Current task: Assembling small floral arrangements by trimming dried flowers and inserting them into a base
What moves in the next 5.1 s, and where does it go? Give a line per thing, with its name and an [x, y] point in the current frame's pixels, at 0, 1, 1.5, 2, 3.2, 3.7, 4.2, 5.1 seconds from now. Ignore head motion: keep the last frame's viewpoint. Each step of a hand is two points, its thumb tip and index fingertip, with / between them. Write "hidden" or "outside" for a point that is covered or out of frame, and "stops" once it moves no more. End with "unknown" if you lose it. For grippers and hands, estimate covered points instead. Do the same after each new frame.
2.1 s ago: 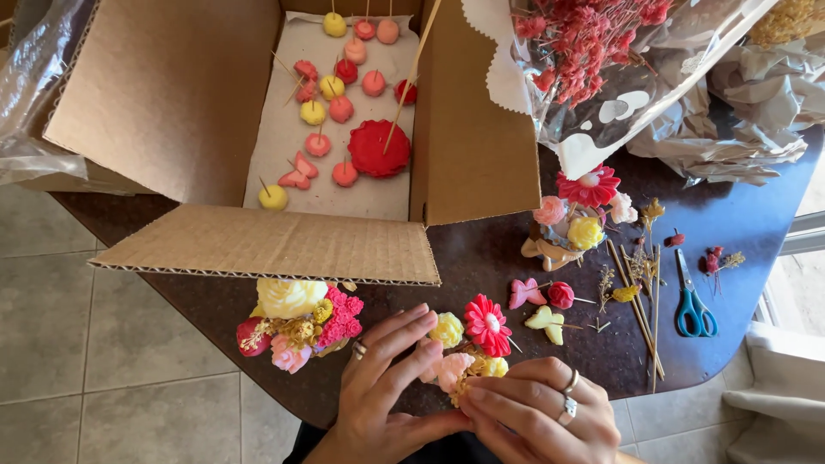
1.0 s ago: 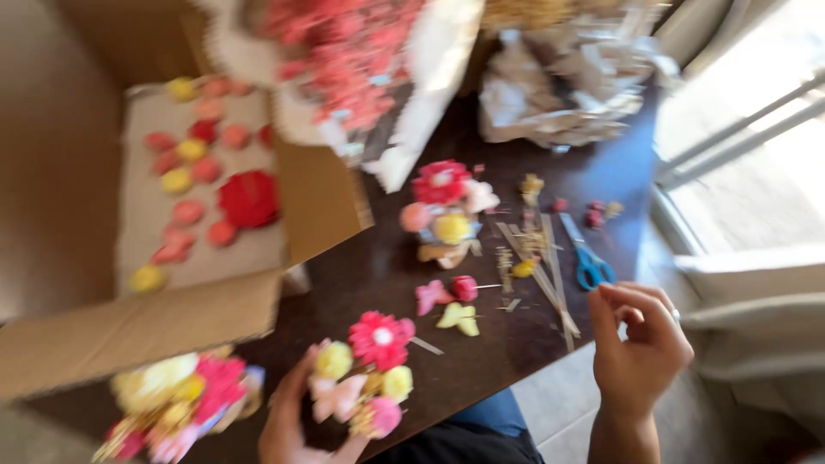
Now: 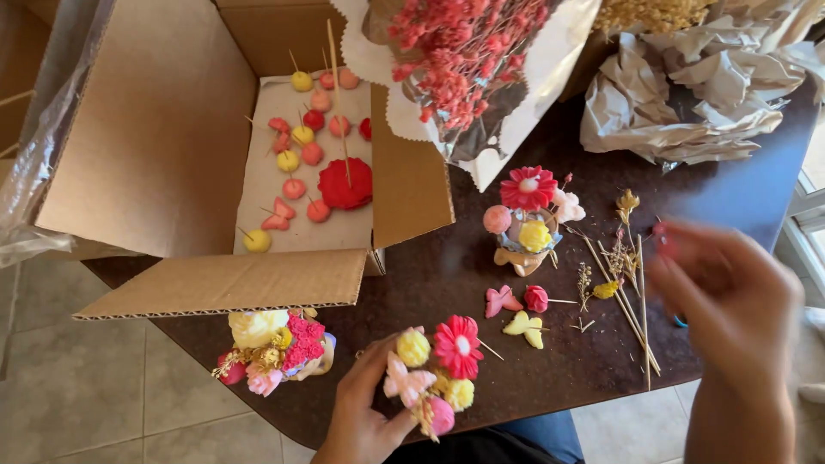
small floral arrangement with red daisy, pink butterfly and two yellow flowers: [434, 374] [427, 383] [424, 379] [432, 366] hidden hidden [426, 357] [439, 363]
pink dried flower bud: [661, 237] [456, 405] [437, 392] [437, 347] stops
red dried bud on thin stem: [702, 234] [702, 234] [702, 234] [702, 234] [702, 234] [702, 234] [687, 258] [531, 364]
left hand: [429, 394]/[412, 337] [406, 402]/[404, 342] [401, 405]/[402, 340] [428, 398]/[403, 344] unknown
right hand: [643, 265]/[662, 230] [439, 407]/[450, 399] [436, 405]/[440, 388] [611, 350]/[639, 338] [714, 299]/[715, 294] [706, 276]/[706, 273] [691, 239]/[704, 264] [549, 360]/[554, 367]

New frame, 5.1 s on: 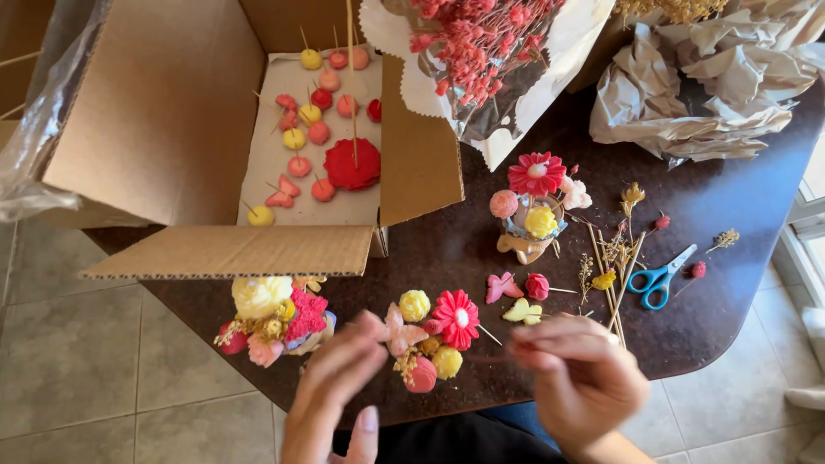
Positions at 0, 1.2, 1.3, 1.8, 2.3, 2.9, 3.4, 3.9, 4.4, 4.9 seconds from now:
small floral arrangement with red daisy, pink butterfly and two yellow flowers: [429, 338] [427, 348] [425, 349] [423, 348] [426, 348] [448, 346] [447, 344] [455, 347] [450, 354] [441, 353]
red dried bud on thin stem: [520, 345] hidden hidden hidden hidden [538, 370] [519, 403] [495, 382] [489, 384] [478, 394]
left hand: [378, 405]/[386, 342] [418, 325]/[429, 320] [411, 327]/[423, 322] [411, 329]/[421, 325] [413, 344]/[419, 326] [465, 379]/[378, 304] [459, 386]/[387, 294] [469, 394]/[397, 297] [462, 405]/[407, 328] [461, 403]/[389, 321]
right hand: [537, 341]/[542, 349] [452, 341]/[449, 333] [460, 339]/[457, 335] [445, 335]/[445, 329] [438, 336]/[446, 339] [552, 376]/[554, 384] [511, 410]/[533, 408] [505, 394]/[518, 393] [483, 388]/[497, 371] [476, 384]/[486, 381]

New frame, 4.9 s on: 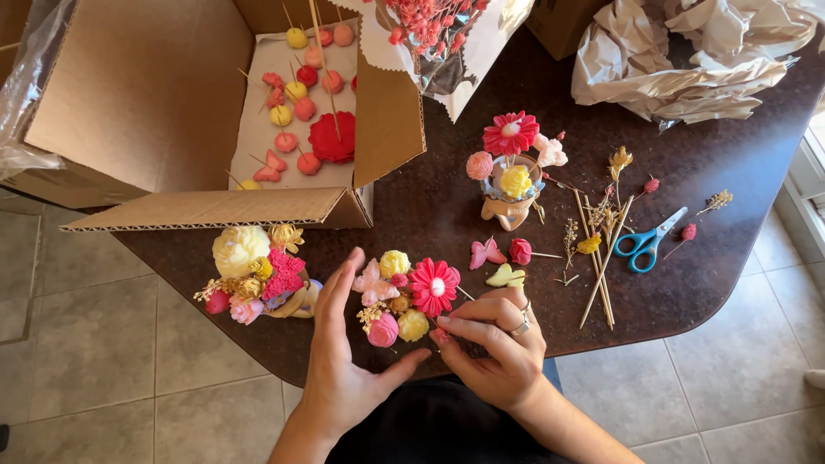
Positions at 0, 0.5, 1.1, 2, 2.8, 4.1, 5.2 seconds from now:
blue-handled scissors: [647, 241] [647, 241] [647, 241] [639, 240] [680, 239] [570, 313] [653, 260]
red dried bud on thin stem: [438, 336] [561, 365] [640, 308] [618, 276] [577, 262] hidden [567, 309]
left hand: [425, 348]/[348, 265] [508, 358]/[512, 342] [592, 321]/[588, 319] [600, 325]/[595, 331] [611, 306]/[609, 320] [550, 247]/[563, 257] [573, 332]/[549, 305]
right hand: [435, 326]/[444, 322] [545, 367]/[545, 350] [596, 316]/[586, 320] [645, 246]/[660, 271] [678, 265]/[688, 282] [560, 319]/[583, 333] [576, 312]/[585, 297]

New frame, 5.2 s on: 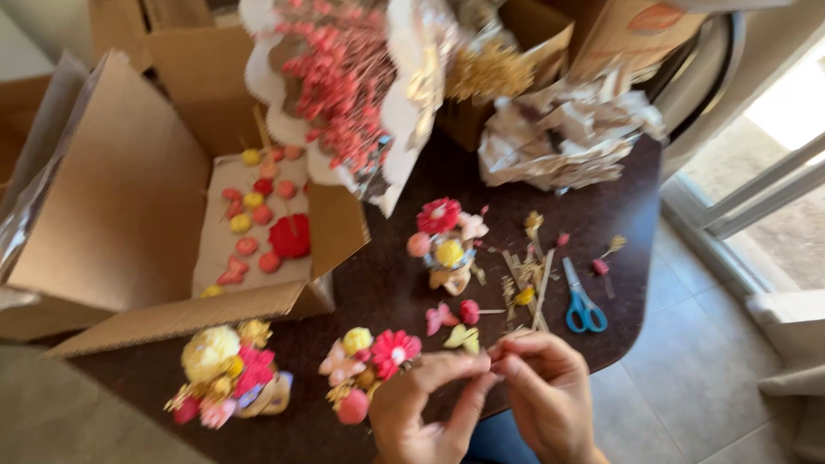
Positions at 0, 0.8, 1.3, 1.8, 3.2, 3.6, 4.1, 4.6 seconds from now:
small floral arrangement with red daisy, pink butterfly and two yellow flowers: [366, 370] [363, 365] [359, 363] [358, 363] [353, 371] [358, 379] [353, 388] [343, 368]
red dried bud on thin stem: [498, 361] [411, 392] [390, 388] [390, 392] [378, 390] hidden hidden hidden
left hand: [494, 377]/[472, 358] [385, 395]/[303, 348] [382, 397]/[299, 349] [380, 400]/[300, 350] [388, 417]/[296, 355] [379, 399]/[303, 351] [375, 405]/[309, 358] [352, 387]/[315, 346]
right hand: [507, 362]/[512, 348] [405, 393]/[418, 384] [398, 386]/[391, 377] [399, 388]/[391, 383] [430, 364]/[433, 340] [474, 361]/[481, 362] [477, 374]/[482, 366] [573, 330]/[572, 330]

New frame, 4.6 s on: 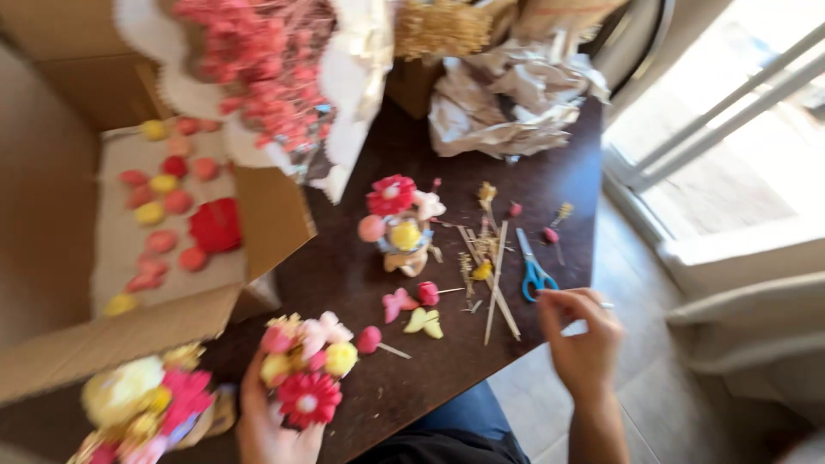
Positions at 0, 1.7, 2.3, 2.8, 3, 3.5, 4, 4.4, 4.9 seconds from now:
small floral arrangement with red daisy, pink butterfly and two yellow flowers: [305, 366] [306, 356] [306, 356] [306, 356] [306, 356] [305, 365] [294, 364] [285, 367] [286, 398]
golden dried sprig: [485, 246] [460, 338] [513, 345] [491, 343] [458, 340] [339, 367] [265, 388] hidden hidden
left hand: [316, 382]/[269, 342] [429, 413]/[436, 395] [481, 357]/[479, 347] [440, 393]/[428, 369] [274, 385]/[276, 369] [285, 354]/[269, 382] [266, 352]/[267, 371] [258, 354]/[260, 374] [261, 366]/[259, 374]
right hand: [540, 296]/[538, 297] [463, 350]/[452, 333] [493, 360]/[489, 333] [504, 340]/[512, 326] [472, 335]/[483, 323] [335, 374]/[343, 367] [260, 417]/[252, 404] [248, 419]/[237, 408] [259, 376]/[274, 386]

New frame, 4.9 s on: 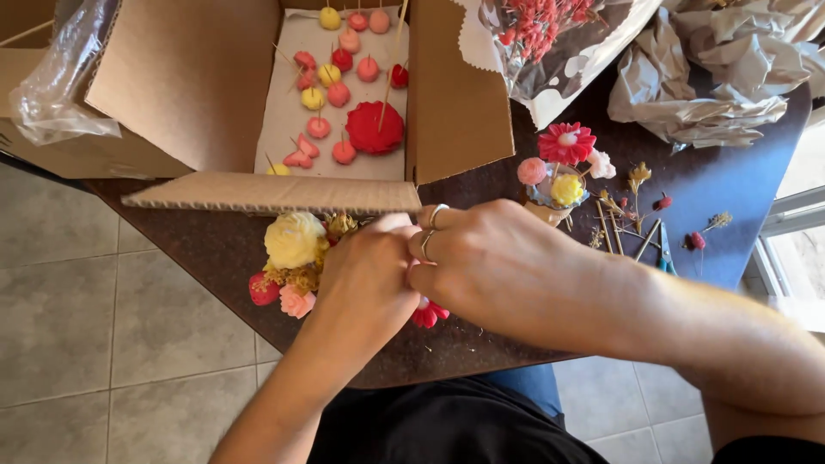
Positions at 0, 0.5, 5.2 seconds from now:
small floral arrangement with red daisy, pink butterfly and two yellow flowers: [429, 303] [427, 300] [408, 270]
blue-handled scissors: [665, 256] [665, 256] [684, 263]
right hand: [434, 273]/[445, 286] [429, 272]/[445, 280] [682, 252]/[681, 251]

